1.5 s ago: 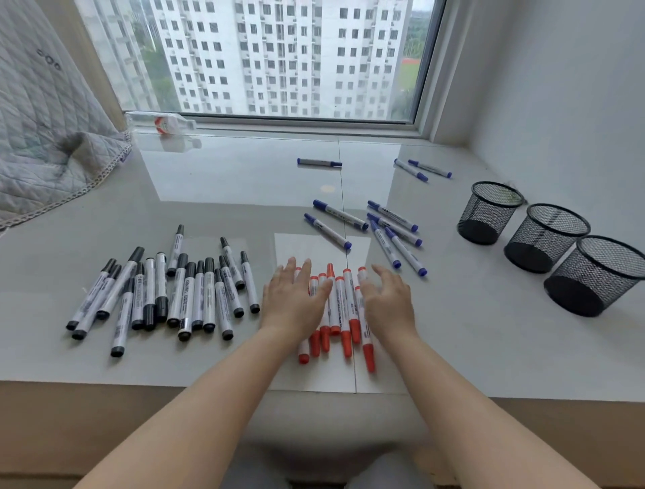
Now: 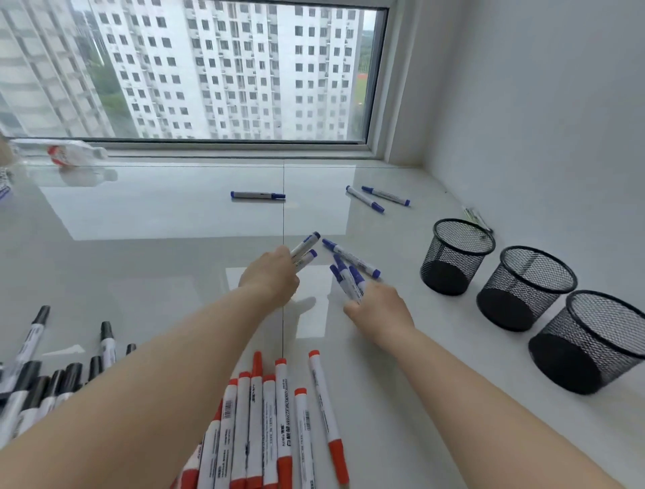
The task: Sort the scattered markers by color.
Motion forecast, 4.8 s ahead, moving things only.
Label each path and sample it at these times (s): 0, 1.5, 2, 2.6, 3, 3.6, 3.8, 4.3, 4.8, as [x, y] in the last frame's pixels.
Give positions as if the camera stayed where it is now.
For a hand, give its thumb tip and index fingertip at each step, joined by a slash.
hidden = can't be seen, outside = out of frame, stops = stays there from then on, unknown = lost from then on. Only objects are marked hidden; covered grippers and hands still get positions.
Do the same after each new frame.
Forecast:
pair of blue markers: [299, 255] [390, 398] [395, 392] stops
bunch of blue markers: [352, 283] [437, 375] [460, 394] stops
blue marker: [258, 196] [258, 196] [258, 196] [272, 202] [322, 198] [356, 188] [356, 183] [345, 189] [342, 223]
blue marker: [365, 199] [365, 199] [365, 199] [365, 199] [365, 199] [364, 194] [363, 189] [354, 194] [340, 239]
blue marker: [352, 258] [352, 258] [352, 258] [387, 241] [383, 189] [387, 207] [388, 207] [384, 171] [384, 222]
blue marker: [386, 196] [386, 196] [386, 196] [386, 196] [386, 196] [403, 198] [396, 195] [398, 156] [396, 222]
left hand: [287, 272]/[283, 266] [410, 346]/[369, 309] [257, 232]/[250, 215] [274, 195]/[265, 200] [322, 192]/[318, 205] [358, 191]/[355, 201] [356, 186]/[357, 195] [354, 195]/[358, 196] [354, 232]/[353, 244]
right hand: [351, 301]/[358, 300] [450, 354]/[460, 331] [364, 242]/[362, 226] [364, 223]/[366, 223] [374, 175]/[375, 178] [379, 196]/[387, 198] [384, 199]/[390, 201] [382, 167]/[390, 171] [378, 230]/[387, 238]

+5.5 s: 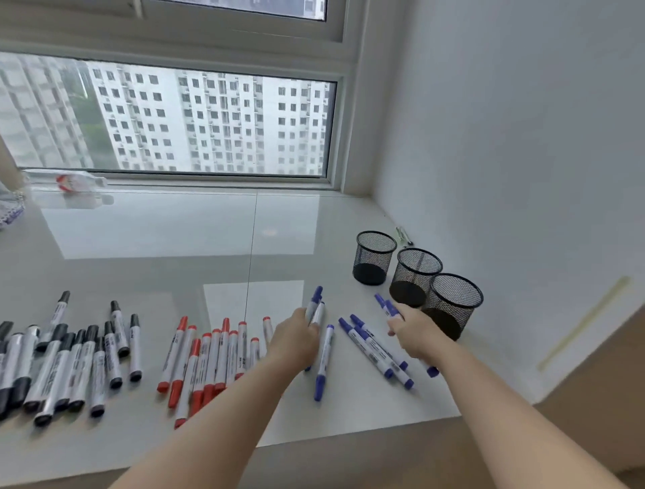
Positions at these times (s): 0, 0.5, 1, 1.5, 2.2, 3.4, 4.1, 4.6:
pair of blue markers: [321, 355] [331, 360] [343, 361] [348, 364] [347, 361] [347, 354] stops
bunch of blue markers: [375, 350] [375, 350] [362, 362] [364, 360] [368, 358] [368, 351] stops
blue marker: [309, 315] [325, 333] [335, 341] stops
blue marker: [314, 328] [319, 335] [327, 345] [319, 345] [323, 347] stops
blue marker: [400, 325] [402, 346] [382, 341] [387, 344] stops
blue marker: [411, 338] [411, 360] [383, 361] [389, 367] [390, 369] [389, 360] stops
black mesh pen holder: [374, 257] [374, 257] [374, 257] [374, 257] [374, 257] [374, 258] [358, 251] [215, 253]
black mesh pen holder: [414, 277] [414, 277] [414, 277] [414, 277] [414, 277] [414, 277] [397, 253] [281, 255]
left hand: [308, 321]/[309, 318] [335, 332]/[314, 309] [348, 342]/[340, 313] [345, 349]/[342, 312] [357, 348]/[345, 318] [379, 270]/[353, 240] [368, 259]/[345, 237] [229, 263]/[203, 242]
right hand: [392, 316]/[389, 313] [392, 336]/[393, 317] [365, 339]/[372, 319] [371, 340]/[379, 318] [372, 341]/[371, 321] [404, 271]/[422, 237] [393, 252]/[409, 222] [275, 251]/[298, 222]

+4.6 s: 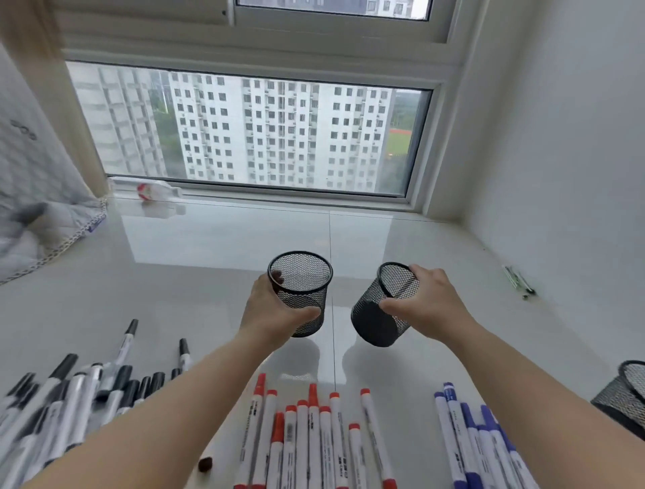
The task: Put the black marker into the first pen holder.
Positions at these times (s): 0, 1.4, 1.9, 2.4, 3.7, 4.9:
black mesh pen holder: [300, 292] [254, 324] stops
black mesh pen holder: [385, 305] [331, 323] stops
black mesh pen holder: [625, 401] [625, 401] [625, 401] [640, 412] [394, 340] [401, 335]
left hand: [317, 308]/[286, 277] [315, 336]/[299, 287] [439, 392]/[433, 353] [427, 402]/[408, 377] [233, 419]/[233, 389] outside
right hand: [380, 300]/[405, 260] [401, 321]/[419, 285] [624, 387]/outside [622, 400]/outside [370, 347]/[411, 323] [165, 405]/[167, 385]

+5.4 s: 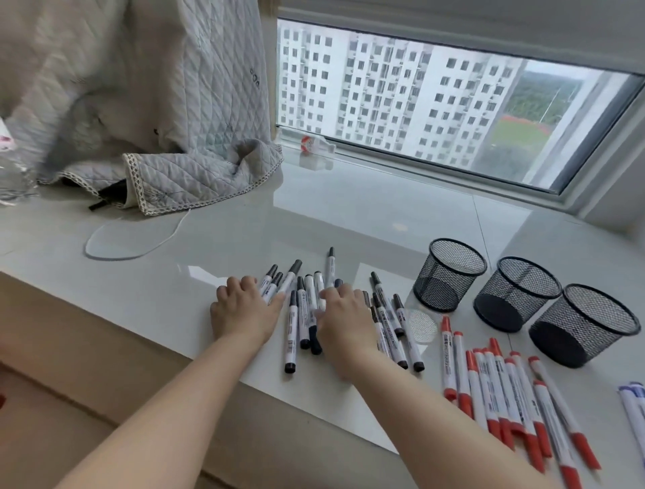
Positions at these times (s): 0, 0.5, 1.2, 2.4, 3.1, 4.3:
bunch of black markers: [268, 292] [259, 290] [240, 284] [441, 198] [425, 236] [428, 256]
bunch of black markers: [304, 318] [300, 313] [290, 304] [523, 214] [469, 237] [448, 256]
left hand: [281, 288]/[248, 279] [273, 288]/[241, 274] [245, 285]/[227, 285] [465, 197]/[458, 213] [442, 237]/[436, 243] [345, 290]/[336, 276]
right hand: [321, 304]/[323, 289] [282, 303]/[319, 285] [277, 305]/[299, 296] [501, 199]/[497, 207] [448, 235]/[455, 240] [387, 306]/[383, 301]

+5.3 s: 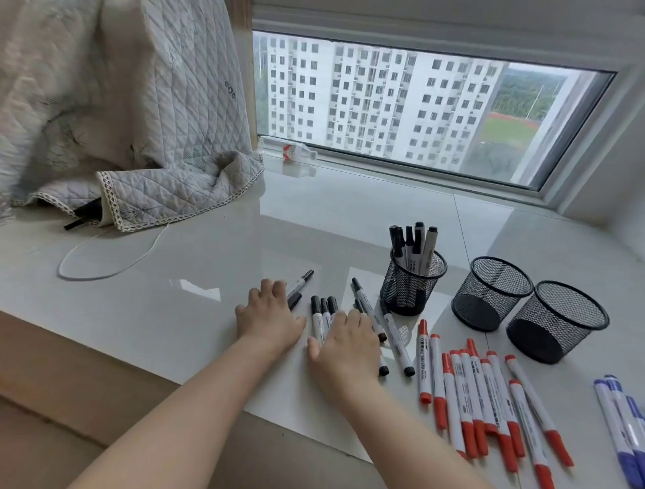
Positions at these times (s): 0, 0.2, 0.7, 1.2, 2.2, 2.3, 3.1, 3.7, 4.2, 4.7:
pair of black markers: [287, 300] [291, 302] [281, 303] [293, 305] [405, 229] [403, 237] [401, 251] [398, 260] stops
bunch of black markers: [326, 328] [323, 327] [322, 322] [347, 293] [462, 235] [460, 238] [433, 262] stops
pair of black markers: [376, 353] [376, 353] [376, 353] [376, 353] [376, 353] [376, 353] [376, 353] [376, 353] [367, 351] [329, 324]
pair of black markers: [384, 326] [384, 326] [384, 326] [384, 326] [384, 326] [384, 326] [384, 326] [384, 326] [385, 317] [361, 311]
left hand: [300, 306]/[279, 285] [298, 302]/[278, 291] [278, 306]/[267, 304] [305, 287]/[299, 302] [427, 222]/[423, 240] [420, 236]/[422, 246] [409, 239]/[408, 251] [370, 281]/[358, 276] [371, 327]/[342, 309] [332, 327]/[313, 318]
right hand: [310, 331]/[336, 313] [310, 332]/[329, 315] [316, 331]/[328, 318] [348, 312]/[347, 297] [440, 224]/[433, 233] [434, 227]/[428, 232] [427, 249]/[426, 251] [445, 270]/[445, 267] [392, 324]/[395, 316] [353, 310]/[376, 304]

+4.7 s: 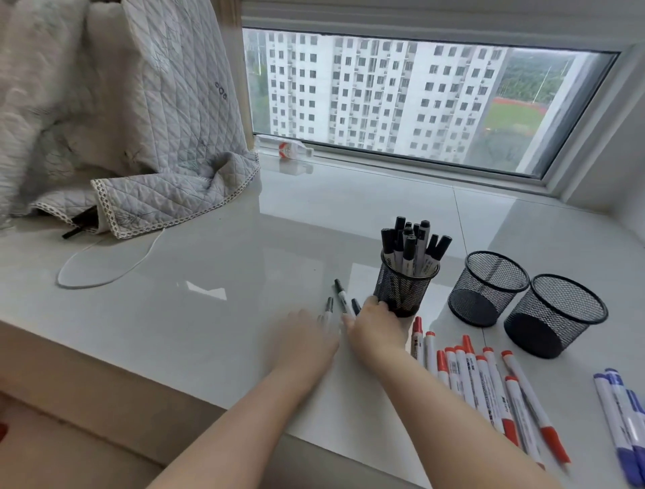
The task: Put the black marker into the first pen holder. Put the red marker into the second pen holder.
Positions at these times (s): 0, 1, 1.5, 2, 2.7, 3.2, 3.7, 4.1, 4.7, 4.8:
pair of black markers: [322, 325] [370, 226] [390, 212] [395, 234] [401, 250] [398, 255] stops
pair of black markers: [355, 311] [487, 217] [460, 232] [444, 236] [424, 253] [432, 261] stops
pair of red markers: [423, 348] [423, 348] [423, 348] [423, 348] [423, 348] [423, 348] [423, 348] [420, 361] [403, 349] [400, 344]
bunch of red markers: [530, 411] [530, 411] [530, 411] [530, 411] [530, 411] [530, 411] [530, 411] [535, 416] [506, 384] [502, 381]
left hand: [326, 327]/[308, 319] [377, 199]/[378, 218] [397, 197]/[403, 208] [405, 228]/[402, 220] [405, 245]/[413, 227] [409, 311]/[417, 293] [440, 345]/[405, 320] [423, 344]/[392, 330] [403, 341]/[386, 339] [397, 337]/[381, 338]
right hand: [348, 309]/[371, 302] [464, 192]/[469, 220] [449, 208]/[444, 225] [431, 223]/[439, 218] [430, 253]/[423, 229] [502, 319]/[487, 310] [528, 382]/[546, 373] [506, 387]/[529, 388] [491, 376]/[516, 375] [488, 378]/[515, 375]

